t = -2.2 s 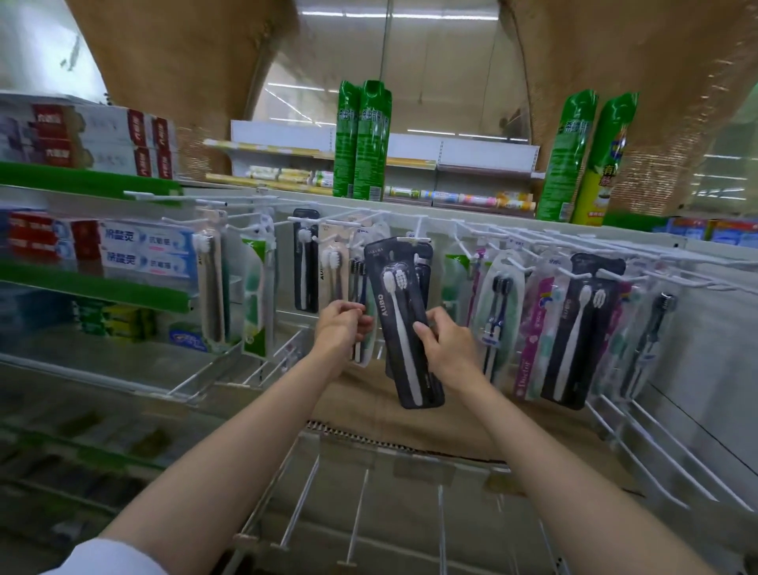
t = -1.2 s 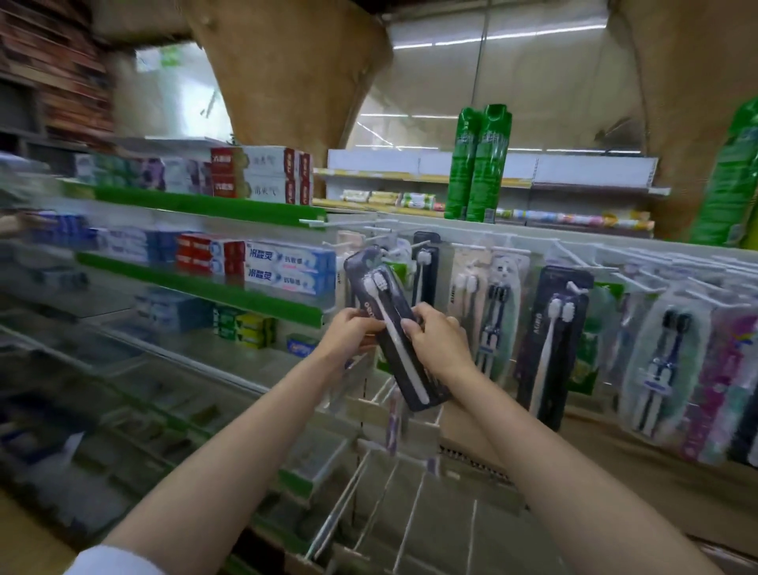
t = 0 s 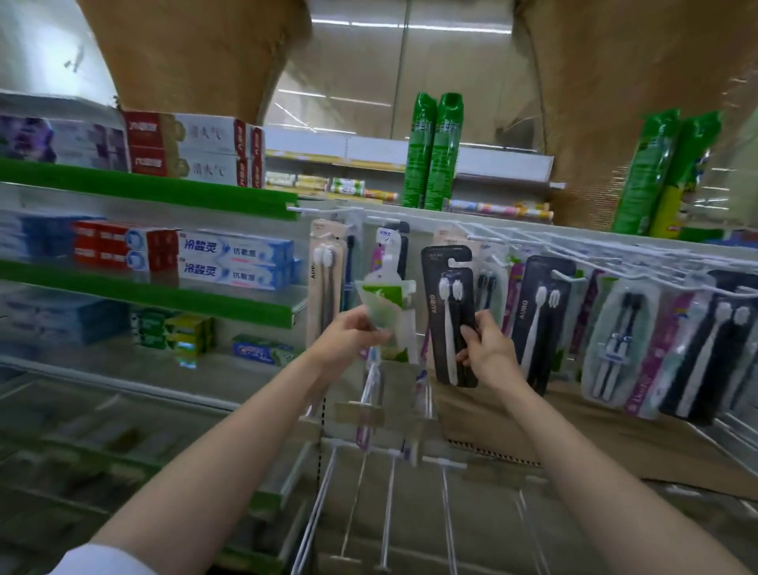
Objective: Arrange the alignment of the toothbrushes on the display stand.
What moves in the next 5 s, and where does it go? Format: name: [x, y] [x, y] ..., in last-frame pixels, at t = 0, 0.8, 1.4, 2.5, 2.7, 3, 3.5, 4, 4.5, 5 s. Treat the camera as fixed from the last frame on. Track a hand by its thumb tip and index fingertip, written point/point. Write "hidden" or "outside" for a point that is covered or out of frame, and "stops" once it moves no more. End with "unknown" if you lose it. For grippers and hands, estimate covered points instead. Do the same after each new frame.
black twin toothbrush pack: [450, 315] [390, 310] [368, 301] stops
black twin toothbrush pack: [540, 322] [540, 322] [532, 329] [672, 349] [681, 357] [665, 363] [617, 358] [501, 362] [389, 322] [375, 306]
green and white toothbrush pack: [388, 306] [355, 342] [466, 352] [565, 363] [580, 355] [558, 346] [541, 344] [538, 325] stops
left hand: [385, 337]/[394, 325] [362, 345]/[368, 333] [468, 358]/[474, 348] [581, 368]/[582, 363] [595, 361]/[596, 353] [570, 353]/[573, 347] [557, 333]/[549, 339] [454, 353]/[468, 350] [344, 336]/[360, 335] [377, 285]/[355, 281]
right hand: [465, 323]/[462, 321] [395, 310]/[398, 307] [537, 332]/[557, 335] [674, 356]/[679, 365] [681, 367]/[685, 377] [666, 371]/[679, 383] [624, 368]/[637, 377] [509, 351]/[512, 353] [389, 301]/[398, 309] [417, 298]/[407, 309]

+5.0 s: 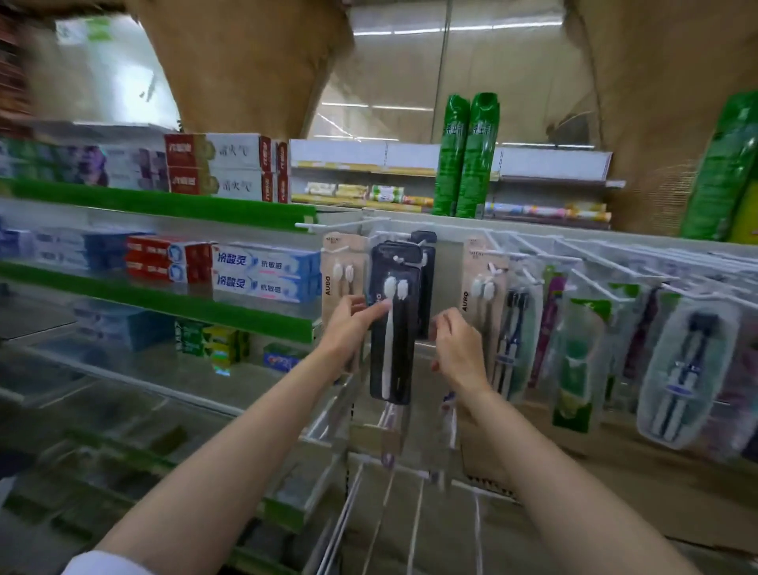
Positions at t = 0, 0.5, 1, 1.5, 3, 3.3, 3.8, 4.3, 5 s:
pink Doctor toothbrush pack: hidden [422, 274] [446, 318] [525, 372] outside outside outside outside outside
left hand: [392, 301]/[372, 296] [399, 308]/[380, 292] [399, 306]/[373, 291] [403, 314]/[385, 311] [575, 349]/[568, 345] [630, 363]/[647, 367] [632, 347]/[646, 356] [607, 336]/[573, 322] [587, 342]/[579, 350]
right hand: [439, 315]/[427, 327] [424, 284]/[419, 295] [447, 304]/[449, 321] [506, 344]/[506, 358] [687, 377]/[700, 402] [744, 387]/outside [734, 354]/[753, 380] [669, 352]/[651, 350] [578, 305]/[572, 318]

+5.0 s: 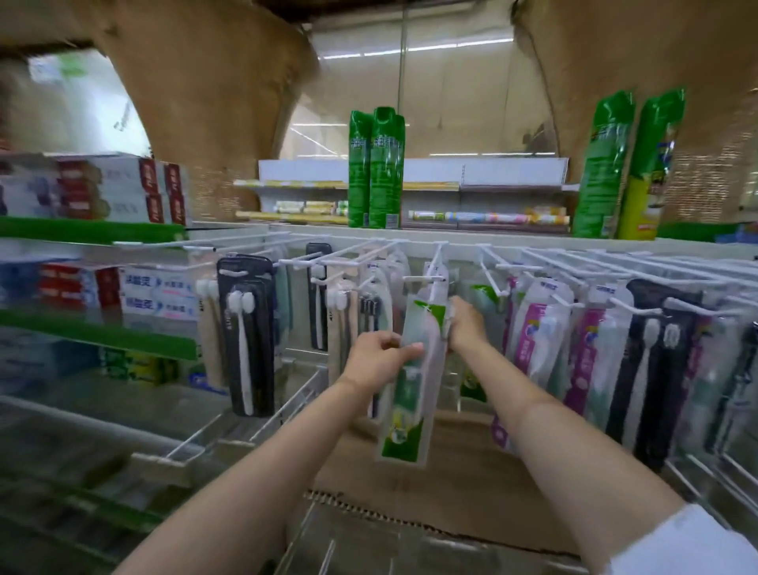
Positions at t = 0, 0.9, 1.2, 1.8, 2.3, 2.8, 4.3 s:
green and white toothbrush pack: [415, 373] [433, 357] [425, 348] [425, 338] stops
green and white toothbrush pack: [482, 326] [482, 326] [482, 326] [482, 326] [477, 341] [486, 345] [427, 368]
pink Doctor toothbrush pack: hidden [499, 396] [510, 398] [607, 390] [594, 376] stops
left hand: [423, 345]/[419, 354] [432, 331]/[430, 341] [428, 326]/[418, 326] [470, 351]/[464, 345] [480, 354]/[469, 346] [483, 351]/[471, 345] [340, 379]/[352, 376]
right hand: [440, 309]/[437, 322] [509, 373]/[505, 376] [518, 375]/[515, 376] [627, 350]/[637, 369] [572, 373]/[580, 402] [505, 363]/[503, 352] [435, 339]/[441, 349]

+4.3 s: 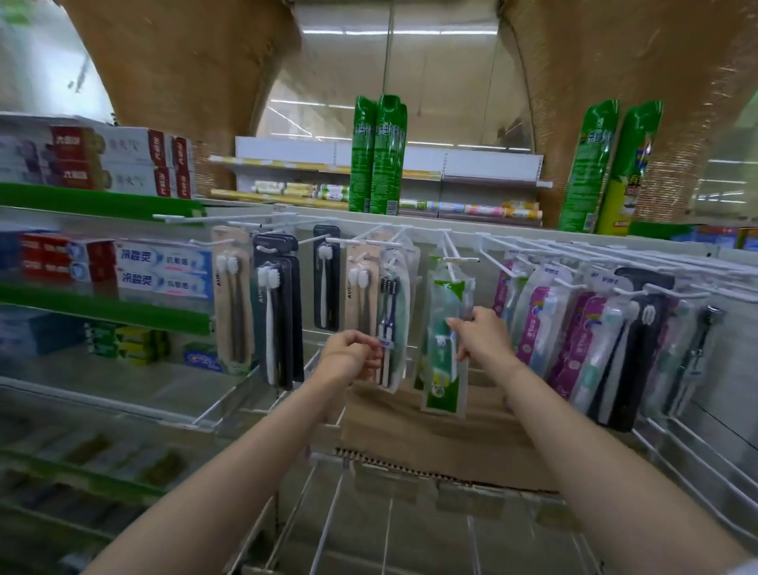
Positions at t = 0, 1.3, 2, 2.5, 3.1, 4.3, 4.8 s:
green and white toothbrush pack: [447, 340] [439, 314] stops
pink Doctor toothbrush pack: hidden hidden [383, 321] hidden hidden [316, 368] [415, 353]
oval white twin toothbrush pack: [391, 322] [388, 315] [414, 317] [407, 319] [398, 321] [392, 315] [392, 315]
beige twin toothbrush pack: [361, 308] [348, 311] [341, 314] [357, 314] stops
left hand: [364, 351]/[378, 348] [351, 320]/[347, 317] [323, 316]/[334, 320] [359, 306]/[350, 291] [369, 320]/[359, 300] [314, 351]/[311, 345] [396, 331]/[393, 343]
right hand: [449, 316]/[455, 325] [391, 320]/[406, 315] [421, 311]/[428, 317] [411, 314]/[423, 323] [404, 314]/[412, 323] [339, 360]/[346, 371] [398, 382]/[395, 375]

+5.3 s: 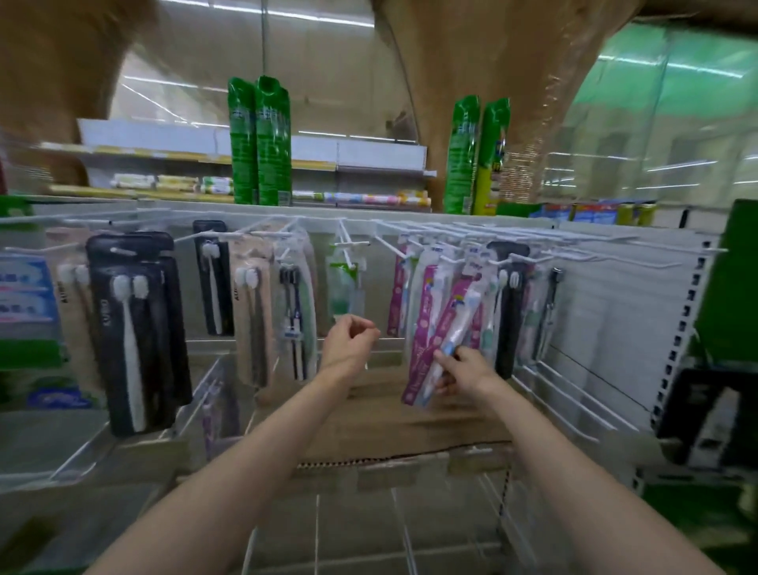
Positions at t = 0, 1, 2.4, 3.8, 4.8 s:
pink Doctor toothbrush pack: [428, 314] [422, 327] [440, 339] [438, 331] [435, 321]
pink Doctor toothbrush pack: [447, 336] [448, 329] [464, 344] [463, 332] [451, 324]
oval white twin toothbrush pack: hidden hidden [416, 335] [387, 367] [306, 376]
left hand: [375, 331]/[375, 328] [403, 293]/[407, 287] [419, 297]/[425, 312] [375, 325]/[383, 348] [288, 339]/[301, 355]
right hand: [432, 355]/[433, 363] [442, 346]/[449, 327] [454, 351]/[437, 337] [451, 333]/[443, 322] [319, 367]/[311, 364]

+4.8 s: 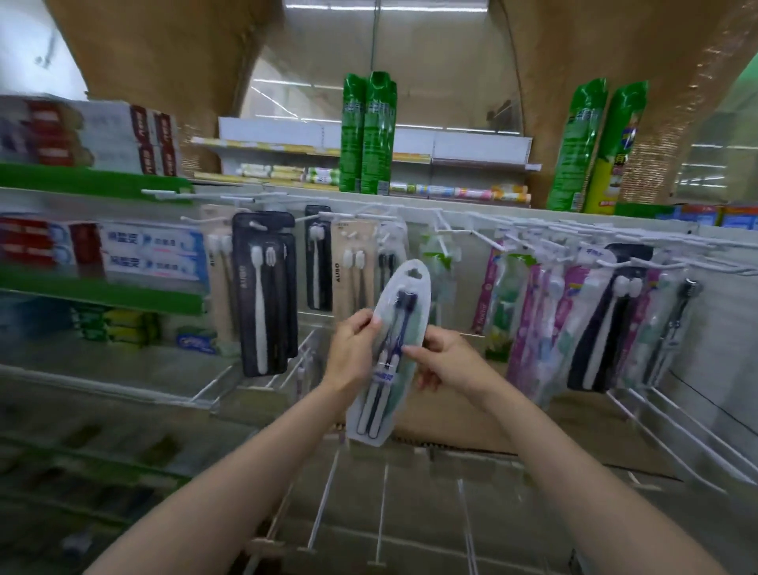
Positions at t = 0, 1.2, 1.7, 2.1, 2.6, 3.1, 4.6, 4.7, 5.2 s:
oval white twin toothbrush pack: [390, 353] [341, 363] [380, 319] [395, 331] [386, 358] [374, 340] [373, 336] [373, 325] [379, 313]
beige twin toothbrush pack: [353, 287] [353, 287] [346, 288] [332, 266] [328, 270] [349, 267] [334, 298] stops
left hand: [377, 317]/[388, 333] [308, 303]/[313, 307] [336, 289]/[328, 277] [310, 272]/[311, 274] [309, 276]/[310, 280] [363, 320]/[367, 316] [331, 302]/[318, 300] [332, 299]/[319, 299] [341, 294]/[337, 293]
right hand: [403, 348]/[395, 343] [351, 343]/[346, 351] [392, 314]/[384, 313] [405, 325]/[398, 320] [392, 343]/[387, 344] [384, 328]/[376, 327] [384, 325]/[377, 327] [386, 314]/[380, 318] [390, 300]/[393, 316]

